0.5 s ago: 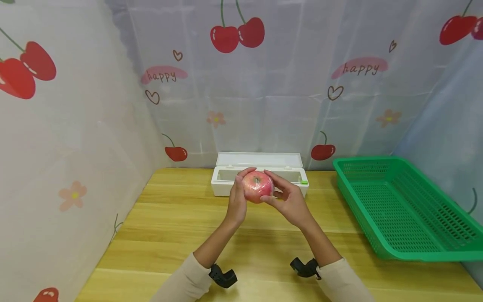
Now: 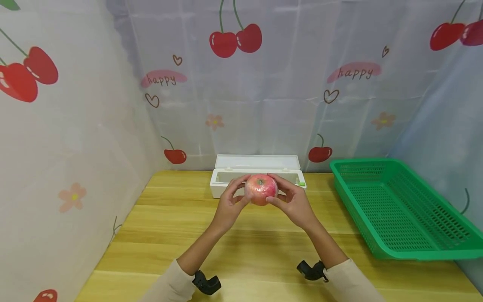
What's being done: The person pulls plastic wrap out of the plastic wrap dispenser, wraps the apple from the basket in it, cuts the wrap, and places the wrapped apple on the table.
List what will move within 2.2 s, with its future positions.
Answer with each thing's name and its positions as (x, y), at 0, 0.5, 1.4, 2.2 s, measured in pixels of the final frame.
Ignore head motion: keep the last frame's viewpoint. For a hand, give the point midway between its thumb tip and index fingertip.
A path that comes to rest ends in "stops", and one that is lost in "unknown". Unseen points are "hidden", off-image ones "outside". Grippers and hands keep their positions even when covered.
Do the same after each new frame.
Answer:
red apple wrapped in plastic wrap: (261, 190) (261, 203) (263, 226) (263, 230)
left hand: (254, 184) (256, 199) (258, 222) (259, 227)
right hand: (269, 186) (269, 200) (269, 223) (269, 229)

